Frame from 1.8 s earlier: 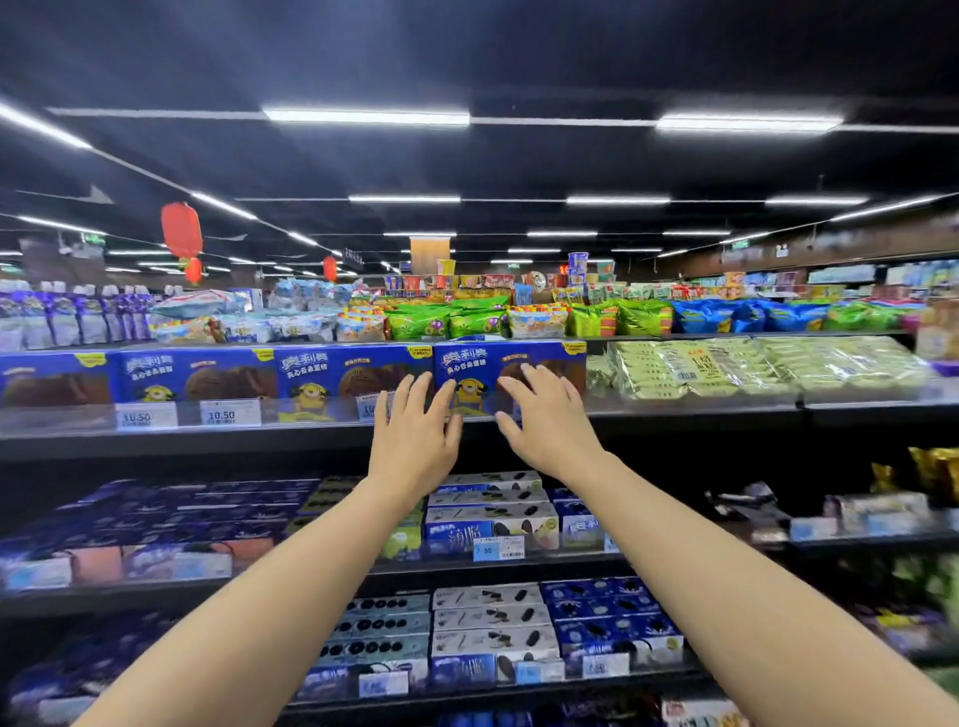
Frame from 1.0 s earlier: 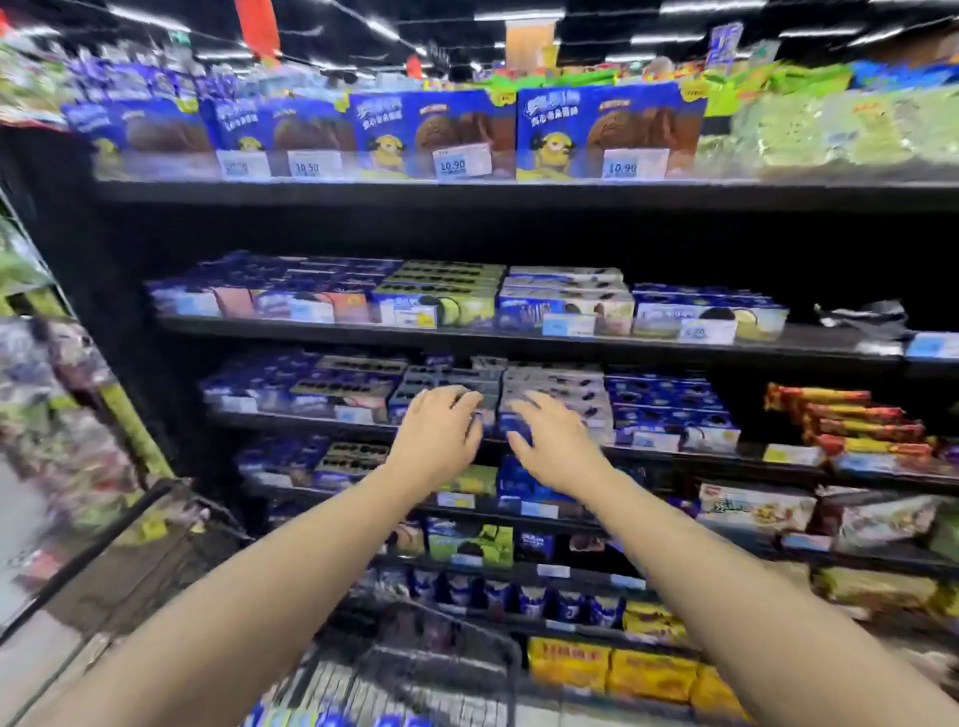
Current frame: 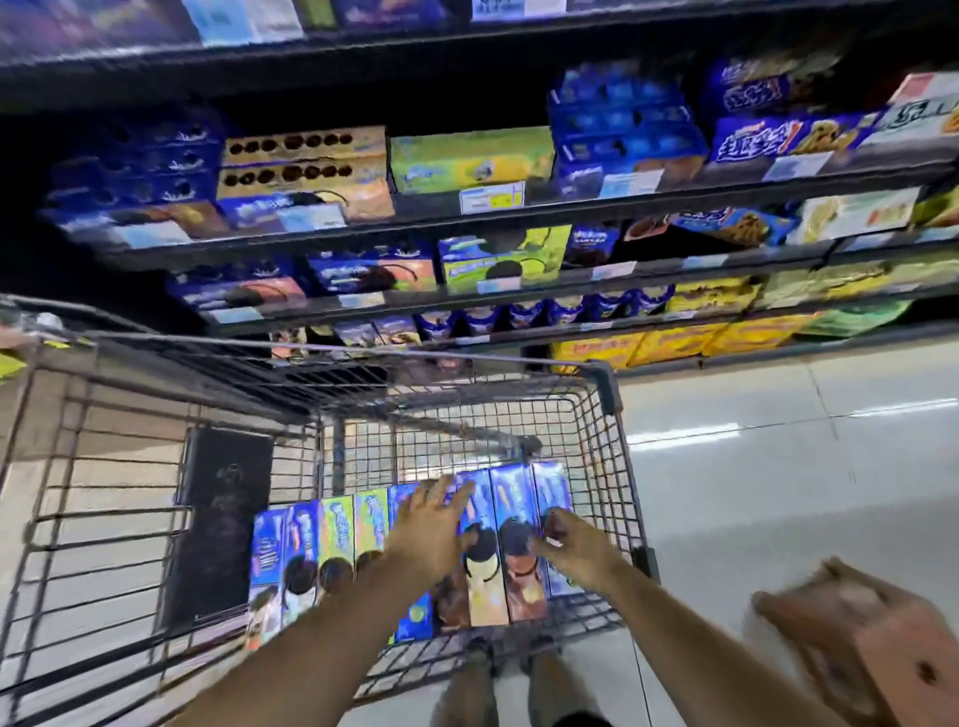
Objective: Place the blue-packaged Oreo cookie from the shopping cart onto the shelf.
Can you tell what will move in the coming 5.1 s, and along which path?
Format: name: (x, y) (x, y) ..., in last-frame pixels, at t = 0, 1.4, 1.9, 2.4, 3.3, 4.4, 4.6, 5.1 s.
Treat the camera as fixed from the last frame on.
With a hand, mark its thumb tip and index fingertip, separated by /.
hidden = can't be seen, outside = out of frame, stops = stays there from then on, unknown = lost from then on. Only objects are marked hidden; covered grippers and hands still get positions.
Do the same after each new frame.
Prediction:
blue and brown chocolate Oreo box: (518, 543) (517, 498) (397, 416) (243, 384) (114, 208) (130, 185) stops
left hand: (472, 531)/(468, 478) (462, 451)/(443, 434) (320, 351)/(304, 358) (117, 373)/(127, 370) (110, 292)/(69, 236) (142, 260)/(112, 205) (164, 274)/(152, 226) (352, 411)/(368, 399)
right hand: (525, 549)/(544, 539) (495, 490)/(511, 452) (376, 424)/(373, 391) (260, 429)/(295, 368) (136, 245)/(113, 182) (216, 193)/(227, 193) (214, 214)/(214, 209) (428, 393)/(426, 386)

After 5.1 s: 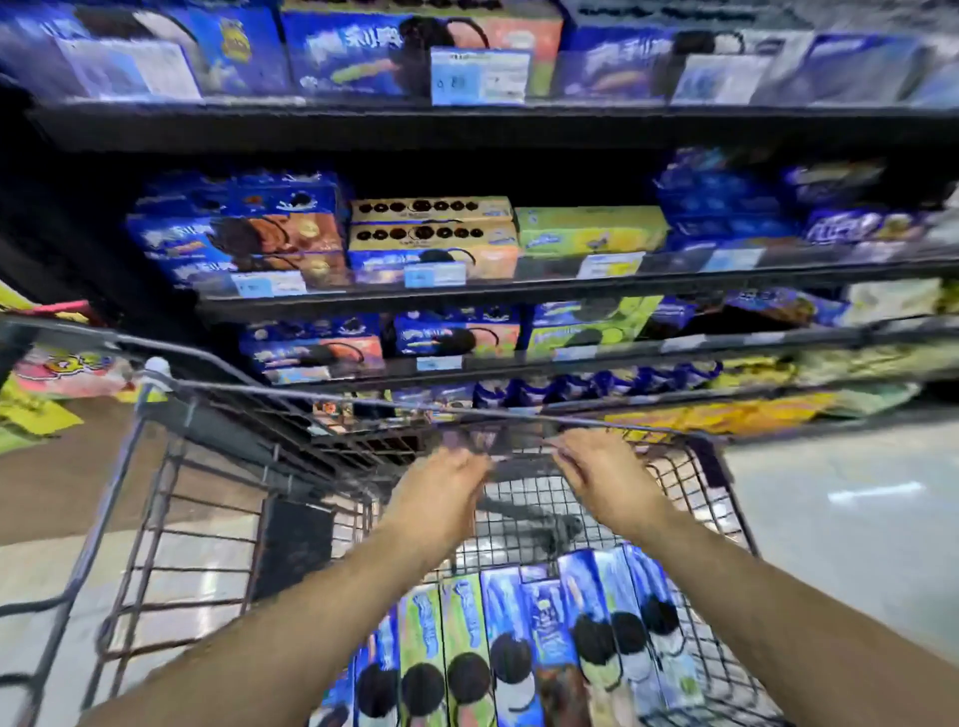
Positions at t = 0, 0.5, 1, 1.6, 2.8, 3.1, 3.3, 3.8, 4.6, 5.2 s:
blue and peach-yellow Oreo box: (595, 633) (595, 633) (615, 646) (623, 604) (498, 283) (486, 218) (463, 215) (450, 221) (430, 225) (430, 225)
left hand: (481, 477)/(493, 464) (551, 636)/(538, 565) (548, 636)/(535, 567) (557, 511)/(526, 489) (417, 344)/(413, 334) (449, 399)/(438, 389) (436, 411)/(424, 420) (435, 411)/(422, 423) (521, 470)/(511, 462) (525, 640)/(521, 558)
right hand: (556, 459)/(548, 451) (572, 561)/(580, 538) (571, 563)/(575, 557) (607, 611)/(595, 550) (554, 348)/(570, 280) (536, 276)/(550, 204) (514, 253)/(515, 189) (508, 233)/(514, 189) (578, 377)/(577, 349) (543, 618)/(554, 578)

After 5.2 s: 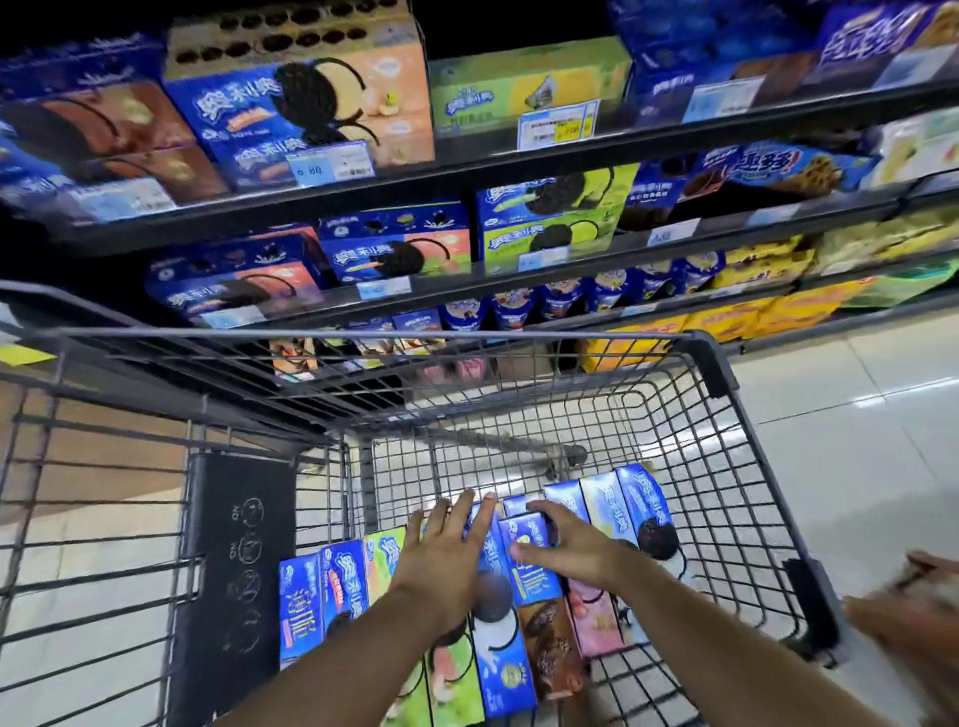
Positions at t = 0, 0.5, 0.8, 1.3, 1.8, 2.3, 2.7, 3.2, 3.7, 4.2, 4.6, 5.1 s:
blue and brown Oreo Thins box: (541, 603) (546, 623) (627, 576) outside outside (869, 26) (800, 3) (752, 9) (737, 27) stops
left hand: (494, 572)/(486, 489) (492, 575)/(485, 489) (522, 477)/(512, 455) outside/(835, 278) (898, 91)/(823, 66) (747, 87)/(698, 30) (701, 52)/(672, 77) (672, 38)/(629, 3) (674, 127)/(649, 117) (484, 418)/(489, 408) (453, 586)/(412, 503) (441, 600)/(412, 506)
right hand: (509, 549)/(528, 506) (518, 634)/(543, 530) (559, 584)/(554, 513) (949, 367)/(859, 324) outside/(897, 191) (870, 71)/outside (829, 12)/outside (815, 21)/outside (825, 109)/(812, 79) (569, 431)/(546, 421) (470, 534)/(475, 492) (458, 527)/(466, 515)

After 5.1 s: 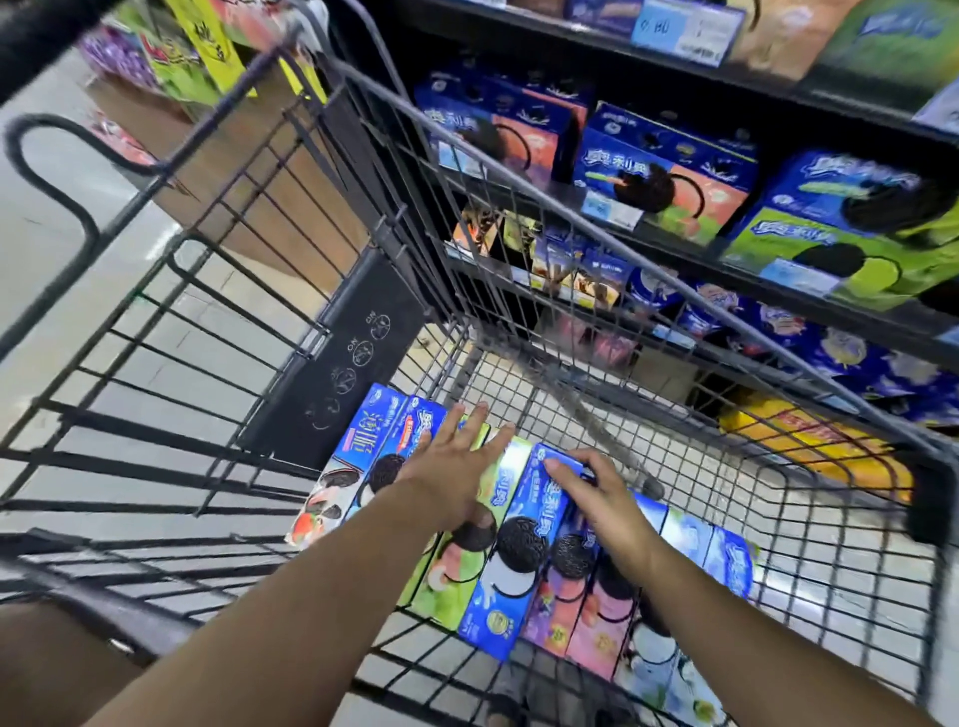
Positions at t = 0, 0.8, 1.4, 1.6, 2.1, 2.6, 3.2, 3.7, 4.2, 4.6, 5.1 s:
blue original Oreo box: (520, 550) (649, 559) hidden hidden hidden outside outside outside stops
left hand: (483, 514)/(509, 420) (618, 409)/(582, 374) unknown
right hand: (545, 466)/(553, 463) (632, 550)/(626, 469) unknown

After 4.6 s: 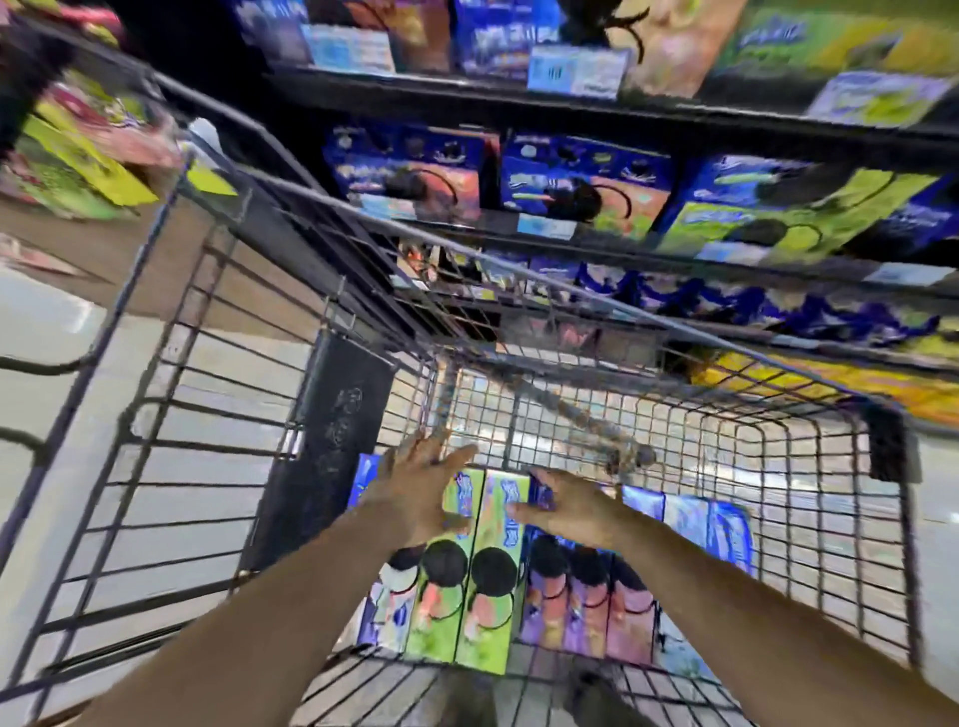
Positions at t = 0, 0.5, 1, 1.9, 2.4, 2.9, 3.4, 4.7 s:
green and pink Oreo box: (493, 571) (494, 576) (503, 553) (649, 115) hidden hidden outside outside
left hand: (465, 522)/(470, 444) (466, 519)/(462, 438) (462, 508)/(454, 436) outside/(482, 41) unknown
right hand: (508, 505)/(523, 476) (489, 503)/(512, 481) (483, 569)/(523, 510) outside/(781, 204) unknown

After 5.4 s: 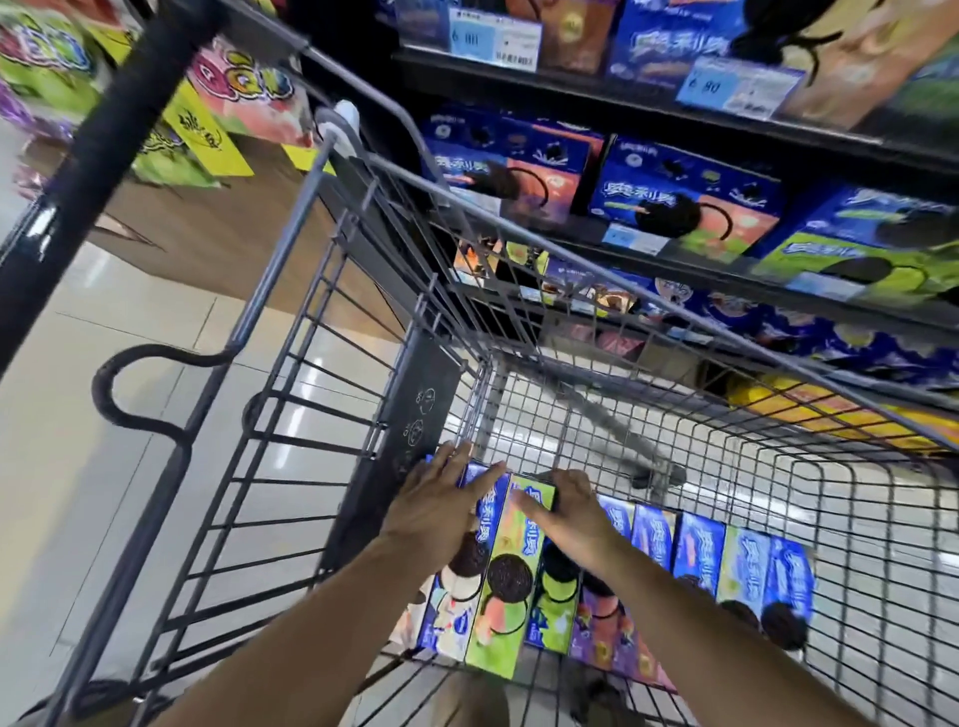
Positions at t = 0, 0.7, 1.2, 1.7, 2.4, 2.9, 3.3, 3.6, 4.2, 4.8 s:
green and pink Oreo box: (509, 577) (553, 556) outside hidden hidden hidden hidden hidden hidden hidden
left hand: (470, 509)/(500, 454) (485, 487)/(504, 442) (877, 321)/(775, 303) outside unknown
right hand: (514, 492)/(535, 481) (541, 573)/(551, 514) (929, 501)/(853, 436) outside unknown

